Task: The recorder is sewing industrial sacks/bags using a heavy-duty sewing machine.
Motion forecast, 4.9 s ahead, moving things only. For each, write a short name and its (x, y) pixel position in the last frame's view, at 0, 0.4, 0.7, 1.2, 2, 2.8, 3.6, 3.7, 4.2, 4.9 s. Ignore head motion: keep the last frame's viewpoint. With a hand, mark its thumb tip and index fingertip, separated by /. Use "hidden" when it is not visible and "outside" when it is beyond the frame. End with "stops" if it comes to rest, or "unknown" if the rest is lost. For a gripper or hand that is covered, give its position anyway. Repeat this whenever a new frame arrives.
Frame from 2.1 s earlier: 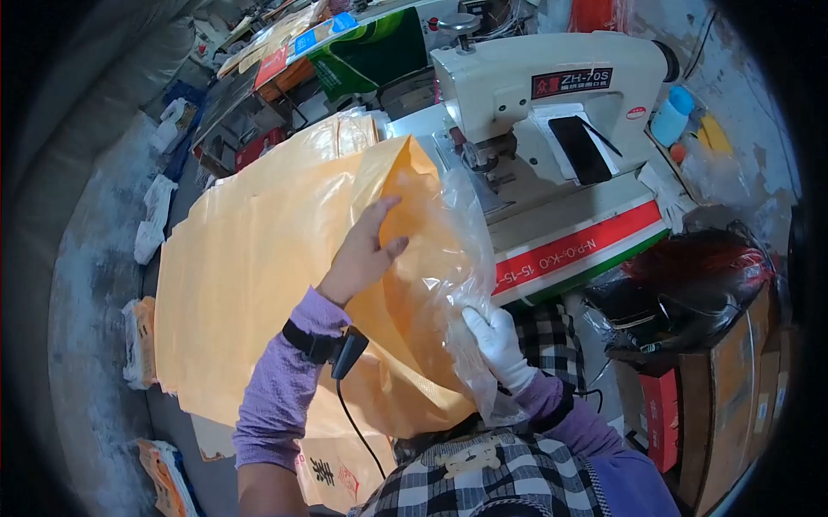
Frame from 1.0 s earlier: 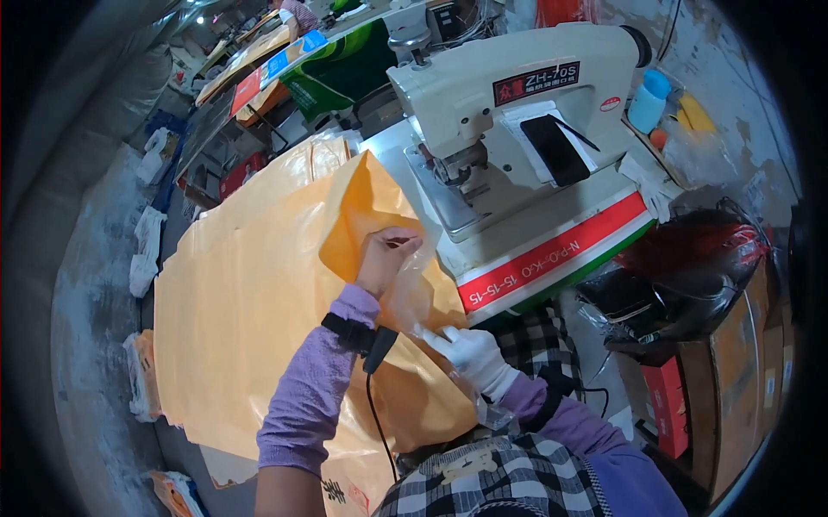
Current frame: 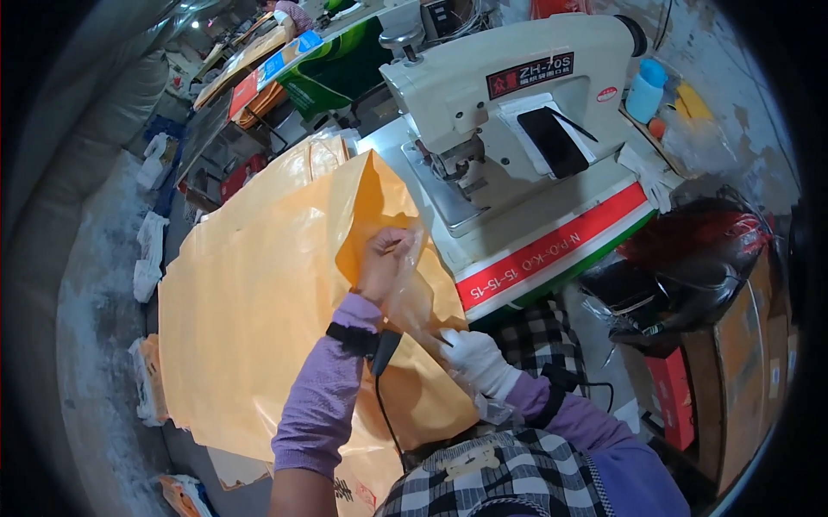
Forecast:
yellow woven sack: (291, 287) (267, 307) (264, 316) (264, 325) (263, 323) (264, 326) stops
clear plastic liner: (414, 300) (407, 309) (410, 309) (413, 317) (416, 317) (414, 315) (410, 308) (409, 306) (409, 315) (397, 293)
left hand: (413, 244)/(411, 235) (371, 253)/(361, 232) (374, 260)/(354, 238) (375, 256)/(360, 238) (377, 264)/(367, 239) (363, 262)/(345, 229) (346, 254)/(339, 229) (368, 253)/(367, 240) (374, 267)/(369, 268) (312, 256)/(315, 261)
right hand: (445, 358)/(438, 344) (439, 295)/(431, 268) (394, 259)/(386, 249) (381, 259)/(394, 248) (385, 258)/(387, 251) (370, 262)/(385, 258) (383, 245)/(388, 247) (388, 237)/(378, 234) (367, 254)/(379, 252) (400, 254)/(398, 231)

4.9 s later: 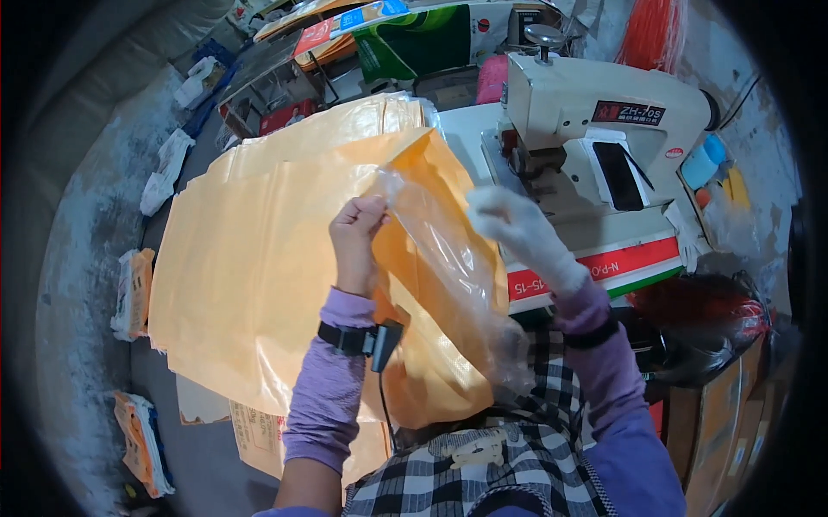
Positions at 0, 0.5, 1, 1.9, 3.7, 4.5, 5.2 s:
yellow woven sack: (304, 265) (309, 268) (288, 307) (245, 371) (218, 410) (308, 316) (189, 274)
clear plastic liner: (455, 265) (444, 258) (421, 278) (366, 338) (333, 385) (485, 334) (253, 69)
left hand: (379, 202)/(381, 207) (390, 246)/(390, 214) (408, 321)/(402, 319) (269, 330)/(285, 329) (268, 402)/(289, 404) (316, 430)/(316, 416) (202, 368)/(196, 334)
right hand: (477, 227)/(475, 205) (477, 291)/(461, 306) (454, 286)/(427, 299) (413, 314)/(393, 330) (324, 405)/(342, 403) (536, 330)/(534, 304) (259, 182)/(236, 171)

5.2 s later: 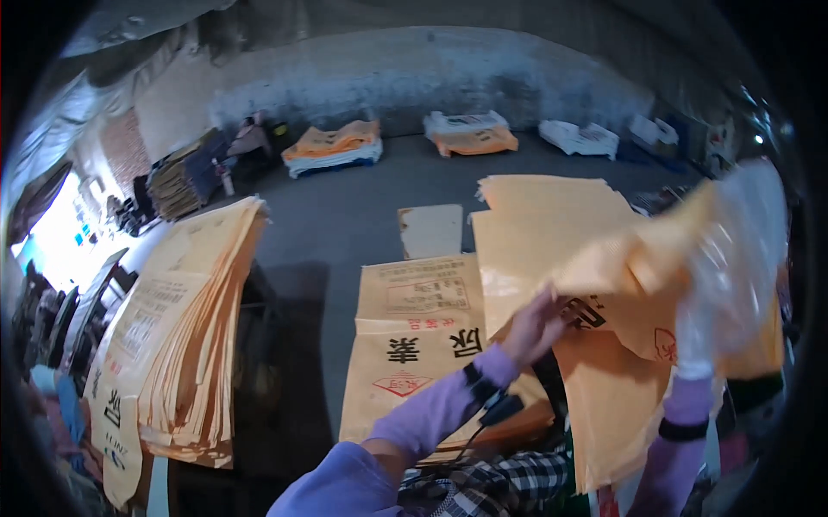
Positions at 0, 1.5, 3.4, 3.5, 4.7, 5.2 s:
yellow woven sack: (627, 265) (622, 392) (733, 296) stops
clear plastic liner: (737, 258) (515, 304) hidden hidden hidden hidden
yellow woven sack: hidden (597, 238) (622, 324) (618, 325) (602, 296) (574, 324)
left hand: (547, 284)/(573, 273) (499, 369)/(487, 339) (614, 439)/(637, 423) (612, 443)/(636, 425) (596, 369)/(593, 377) (496, 390)/(502, 383)
right hand: (665, 290)/(671, 267) (607, 502)/(621, 494) (648, 440)/(649, 434) (642, 455)/(644, 448) (563, 427)/(572, 414) (662, 381)/(663, 379)

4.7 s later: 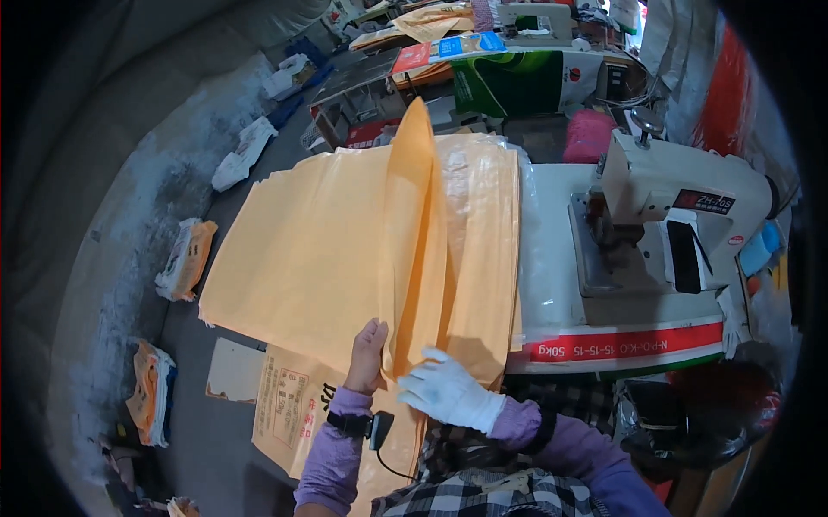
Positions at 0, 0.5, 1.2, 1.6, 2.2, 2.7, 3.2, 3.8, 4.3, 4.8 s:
yellow woven sack: (336, 258) (345, 304) (347, 285) (444, 283) (451, 290) (451, 212) (439, 283) (456, 279) (454, 282) (458, 272)
left hand: (380, 324)/(388, 329) (344, 436)/(338, 431) (206, 264)/(215, 260) (540, 233)/(562, 210) (555, 262)/(565, 239) (487, 267)/(494, 254) (505, 490)/(488, 476) (553, 320)/(558, 292) (565, 343)/(577, 332) (588, 296)/(595, 256)
right hand: (407, 399)/(400, 383) (436, 250)/(438, 245) (431, 360)/(400, 345) (591, 404)/(592, 384) (583, 419)/(588, 399) (586, 302)/(590, 280) (543, 361)/(534, 354) (582, 381)/(567, 376) (587, 327)/(589, 326) (588, 328)/(593, 316)

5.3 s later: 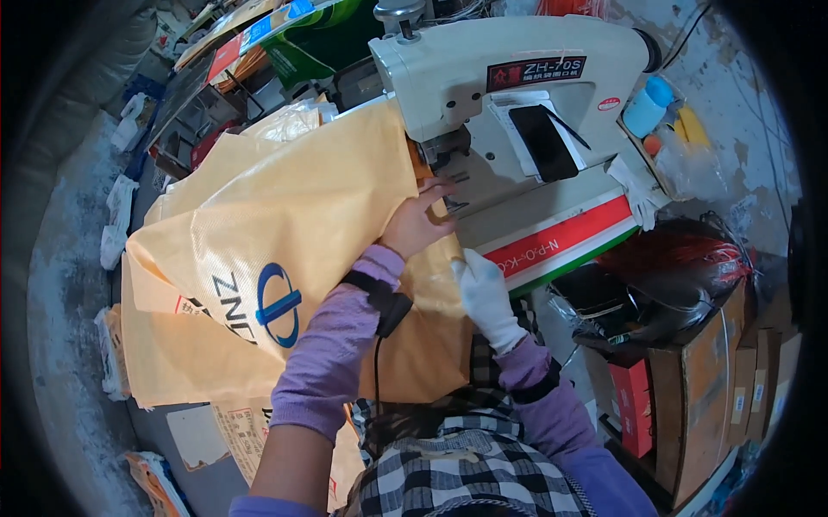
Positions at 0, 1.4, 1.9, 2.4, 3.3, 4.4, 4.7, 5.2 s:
yellow woven sack: (304, 258) (301, 251) (294, 241) (294, 252) (299, 253) (306, 236) (300, 232) (297, 233)
left hand: (459, 227)/(459, 187) (431, 188)/(423, 190) (427, 180)/(425, 180) (422, 208)/(432, 194) (455, 245)/(447, 241) (448, 212)/(447, 185) (443, 203)/(438, 186) (439, 193)/(441, 177)
right hand: (460, 261)/(463, 263) (434, 268)/(439, 264) (427, 273)/(431, 271) (457, 248)/(457, 241) (468, 242)/(469, 255) (460, 252)/(464, 225) (462, 242)/(463, 228) (453, 247)/(454, 232)

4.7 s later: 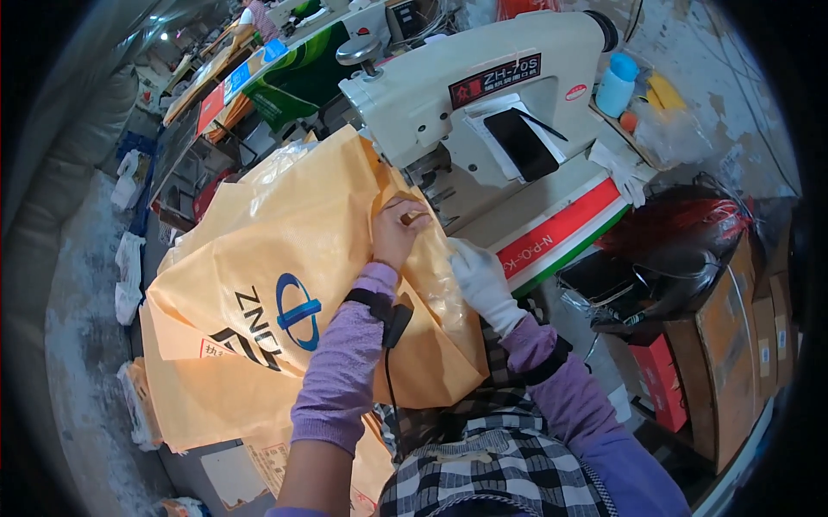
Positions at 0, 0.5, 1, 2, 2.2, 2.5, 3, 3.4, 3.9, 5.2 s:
yellow woven sack: (300, 271) (297, 272) (296, 270) (299, 268) (294, 268) (300, 270) (281, 240) (298, 297) (310, 292) (307, 295)
left hand: (429, 222)/(421, 206) (423, 213)/(422, 197) (430, 217)/(433, 203) (417, 220)/(424, 211) (418, 232)/(428, 215) (428, 269)/(429, 231) (381, 243)/(366, 247) (442, 432)/(441, 423) (492, 369)/(492, 362) (434, 234)/(426, 218)
right hand: (451, 255)/(451, 242) (443, 261)/(443, 247) (451, 257)/(449, 244) (454, 286)/(448, 244) (456, 285)/(447, 245) (460, 286)/(448, 249) (431, 227)/(432, 215) (460, 298)/(447, 286) (499, 379)/(494, 370) (493, 391)/(495, 378)

